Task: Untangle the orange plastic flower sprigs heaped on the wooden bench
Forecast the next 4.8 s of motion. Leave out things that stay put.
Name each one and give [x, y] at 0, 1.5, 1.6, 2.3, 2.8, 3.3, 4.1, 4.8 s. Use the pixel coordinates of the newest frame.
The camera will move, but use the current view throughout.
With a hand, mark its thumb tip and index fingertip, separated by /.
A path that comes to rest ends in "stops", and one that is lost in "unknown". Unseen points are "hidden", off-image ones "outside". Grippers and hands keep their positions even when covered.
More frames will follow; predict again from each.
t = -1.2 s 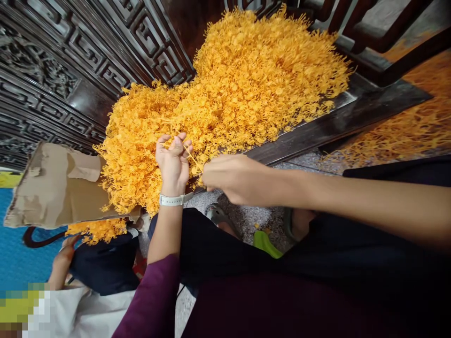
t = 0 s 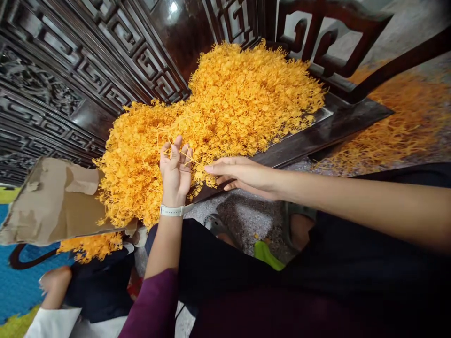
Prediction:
orange plastic flower sprig: [183, 160] [138, 170] [140, 170] [185, 144] [166, 155] [121, 137] [113, 122] [315, 161]
left hand: [174, 144]/[172, 144] [139, 161]/[126, 157] [141, 161]/[129, 157] [187, 139]/[175, 134] [171, 146]/[153, 136] [128, 142]/[107, 138] [125, 129]/[125, 125] [203, 186]/[206, 173]

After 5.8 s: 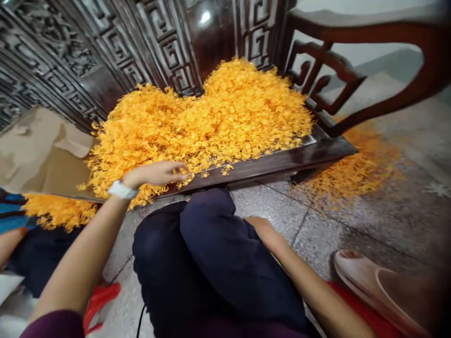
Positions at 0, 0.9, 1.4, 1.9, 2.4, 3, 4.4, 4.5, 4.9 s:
orange plastic flower sprig: hidden [173, 105] [161, 89] [143, 84] [120, 76] [81, 26] [235, 165] [241, 174] [238, 177]
left hand: [186, 176]/[187, 173] [178, 103]/[179, 106] [161, 71]/[160, 90] unknown
right hand: [238, 207]/[241, 204] [220, 188]/[221, 197] [201, 152]/[205, 148] [181, 143]/[193, 127] [181, 134]/[193, 123] [191, 129]/[199, 116] [242, 146]/[236, 139] [251, 148]/[246, 139] [241, 155]/[241, 140]

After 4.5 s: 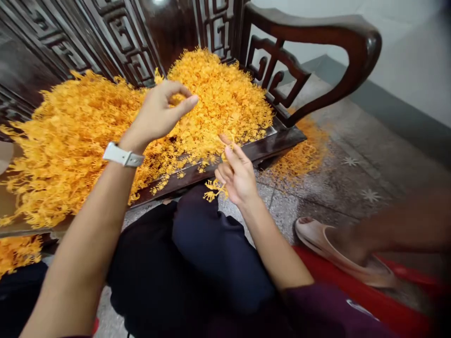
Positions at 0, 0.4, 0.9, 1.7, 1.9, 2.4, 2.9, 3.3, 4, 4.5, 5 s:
orange plastic flower sprig: [218, 175] [217, 178] [218, 173] [209, 175] [202, 177] [155, 164] [164, 175] [176, 172] [174, 167] [179, 174] [175, 162]
small orange plastic floret: hidden hidden hidden hidden [233, 166] [184, 244] [208, 20] hidden hidden hidden hidden
left hand: [197, 100]/[191, 105] [197, 158]/[188, 137] [211, 174]/[215, 147] [205, 169]/[199, 176] [190, 168]/[191, 175] [146, 138]/[156, 139] [158, 142]/[157, 156] [173, 138]/[178, 148] [161, 131]/[165, 142] [175, 129]/[169, 149] [172, 140]/[170, 154]
right hand: [225, 146]/[219, 136] [217, 156]/[214, 139] [228, 128]/[200, 134] [219, 157]/[214, 148] [210, 165]/[210, 161] [187, 236]/[189, 244] [202, 90]/[200, 104] [203, 109]/[197, 117] [213, 318]/[212, 285] [208, 121]/[202, 123] [178, 148]/[188, 161]

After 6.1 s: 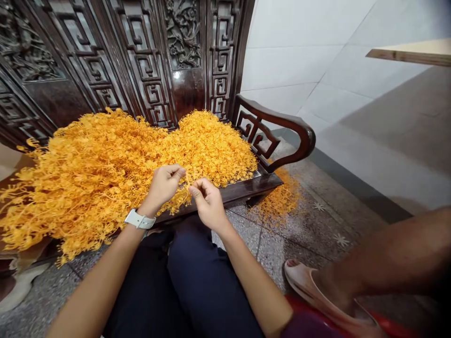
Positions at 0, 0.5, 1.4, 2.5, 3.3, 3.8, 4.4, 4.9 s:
orange plastic flower sprig: [183, 191] [171, 190] [168, 189] [174, 193] [184, 186] [181, 192] [165, 186] [175, 179]
left hand: [186, 170]/[181, 181] [172, 160]/[174, 170] [167, 156]/[168, 163] [174, 165]/[176, 173] [184, 174]/[183, 166] [185, 176]/[182, 168] [167, 165]/[164, 162] [179, 165]/[175, 159]
right hand: [191, 185]/[194, 194] [200, 163]/[201, 179] [173, 277]/[178, 291] [206, 177]/[208, 188] [184, 179]/[187, 172] [181, 187]/[184, 191] [184, 174]/[181, 181] [176, 190]/[178, 181]

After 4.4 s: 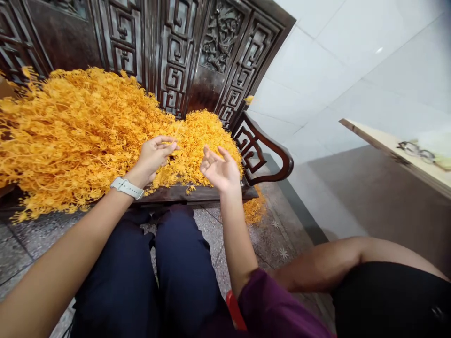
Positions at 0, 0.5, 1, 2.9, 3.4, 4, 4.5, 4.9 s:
orange plastic flower sprig: [173, 167] [188, 164] [186, 167] [158, 161] [173, 173] [201, 193] [209, 224] [218, 221]
left hand: [182, 149]/[177, 146] [198, 152]/[193, 146] [195, 149]/[192, 142] [155, 141]/[151, 137] [185, 147]/[177, 148] [221, 184]/[219, 171] [219, 158]/[223, 162] [231, 142]/[223, 140]
right hand: [205, 161]/[195, 167] [186, 173]/[188, 167] [187, 174]/[185, 173] [190, 262]/[189, 270] [251, 147]/[220, 142] [214, 182]/[210, 187] [212, 238]/[211, 246] [223, 239]/[222, 248]

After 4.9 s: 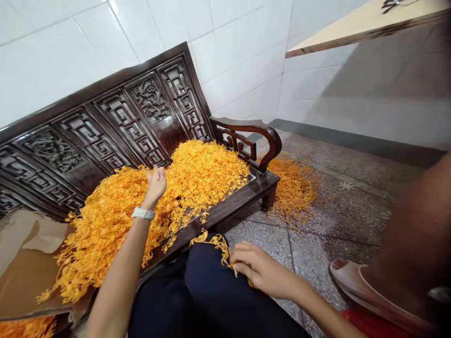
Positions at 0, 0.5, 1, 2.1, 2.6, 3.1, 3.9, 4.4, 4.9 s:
orange plastic flower sprig: [220, 247] [229, 219] [235, 200] [179, 230] [163, 249] [143, 196] [169, 226] [199, 257] [238, 298]
small orange plastic floret cluster: hidden hidden [267, 219] [188, 279] [161, 317] outside hidden hidden hidden
left hand: [177, 179]/[179, 177] [218, 199]/[226, 209] [204, 187]/[205, 193] [164, 189]/[165, 193] [152, 200]/[153, 202] [128, 198]/[130, 202] [161, 191]/[163, 206] outside [177, 184]/[184, 196]
right hand: [232, 265]/[237, 276] [242, 206]/[242, 206] [262, 196]/[263, 197] [173, 262]/[192, 270] [145, 301]/[170, 309] outside [163, 217]/[174, 228] unknown

